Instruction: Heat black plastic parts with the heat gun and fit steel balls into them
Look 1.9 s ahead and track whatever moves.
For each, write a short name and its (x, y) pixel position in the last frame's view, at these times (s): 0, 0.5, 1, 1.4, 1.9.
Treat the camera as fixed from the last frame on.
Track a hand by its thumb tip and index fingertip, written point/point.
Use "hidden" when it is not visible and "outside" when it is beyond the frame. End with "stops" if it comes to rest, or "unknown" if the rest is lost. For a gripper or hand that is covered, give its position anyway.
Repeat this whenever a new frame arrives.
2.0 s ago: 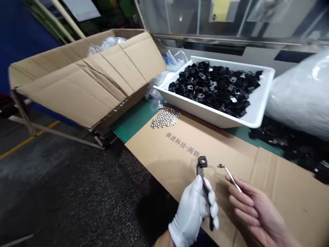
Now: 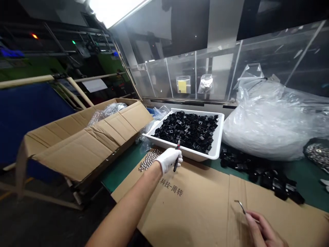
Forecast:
red and black pliers: (177, 155) (168, 141) (173, 145) (242, 176) (246, 172)
metal hex key: hidden (249, 215) (248, 212) (242, 213) (239, 211)
left hand: (183, 153)/(182, 156) (172, 151)/(168, 146) (175, 154)/(175, 149) (240, 186)/(235, 176) (243, 184)/(236, 173)

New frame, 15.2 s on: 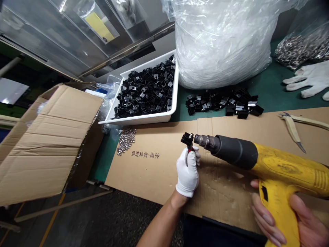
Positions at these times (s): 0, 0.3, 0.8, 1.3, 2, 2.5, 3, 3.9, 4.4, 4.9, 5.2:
yellow heat gun: (272, 169) (273, 169) (273, 169) (272, 168) (273, 166) (276, 165) (275, 167) (273, 167) (270, 167) (268, 167) (266, 167)
red and black pliers: (190, 150) (190, 151) (190, 150) (193, 150) (194, 150) (195, 152) (195, 152) (179, 152) (172, 147) stops
black plastic part: (187, 139) (187, 139) (186, 138) (185, 135) (190, 135) (192, 135) (194, 135) (183, 143) (184, 150) stops
left hand: (191, 152)/(199, 152) (191, 152)/(199, 152) (190, 152)/(198, 152) (187, 148)/(199, 150) (188, 148)/(201, 152) (190, 147)/(202, 154) (191, 148)/(203, 155) (185, 149)/(185, 145) (174, 140)/(171, 145) (171, 140)/(168, 145) (171, 140)/(168, 145)
right hand: (290, 195)/(256, 187) (290, 194)/(257, 188) (290, 194)/(256, 187) (290, 194)/(256, 186) (293, 193)/(258, 185) (297, 192)/(261, 186) (299, 194)/(261, 185) (301, 196)/(259, 184) unknown

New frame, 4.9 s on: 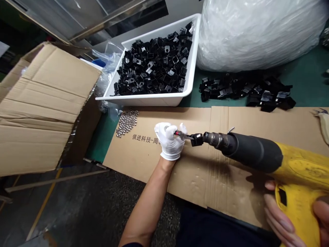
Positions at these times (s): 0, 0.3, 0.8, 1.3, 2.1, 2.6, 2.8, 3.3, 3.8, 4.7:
black plastic part: (197, 140) (198, 138) (198, 138) (196, 138) (197, 138) (198, 139) (197, 138) (198, 138) (197, 134) (199, 133)

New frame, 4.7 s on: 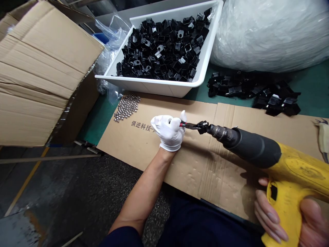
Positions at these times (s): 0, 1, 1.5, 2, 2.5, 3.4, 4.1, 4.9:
yellow heat gun: (285, 164) outside outside outside outside hidden hidden hidden
red and black pliers: (186, 125) hidden hidden (205, 134) (215, 163) (215, 168) (217, 170) (223, 169)
metal hex key: (235, 128) (235, 128) (235, 128) (235, 128) (243, 136) (269, 156) (254, 162) (249, 161)
black plastic part: (203, 127) hidden hidden (199, 110) (218, 141) (217, 147) (221, 150) (220, 147)
right hand: (307, 200)/(265, 183) outside/(316, 198) outside unknown

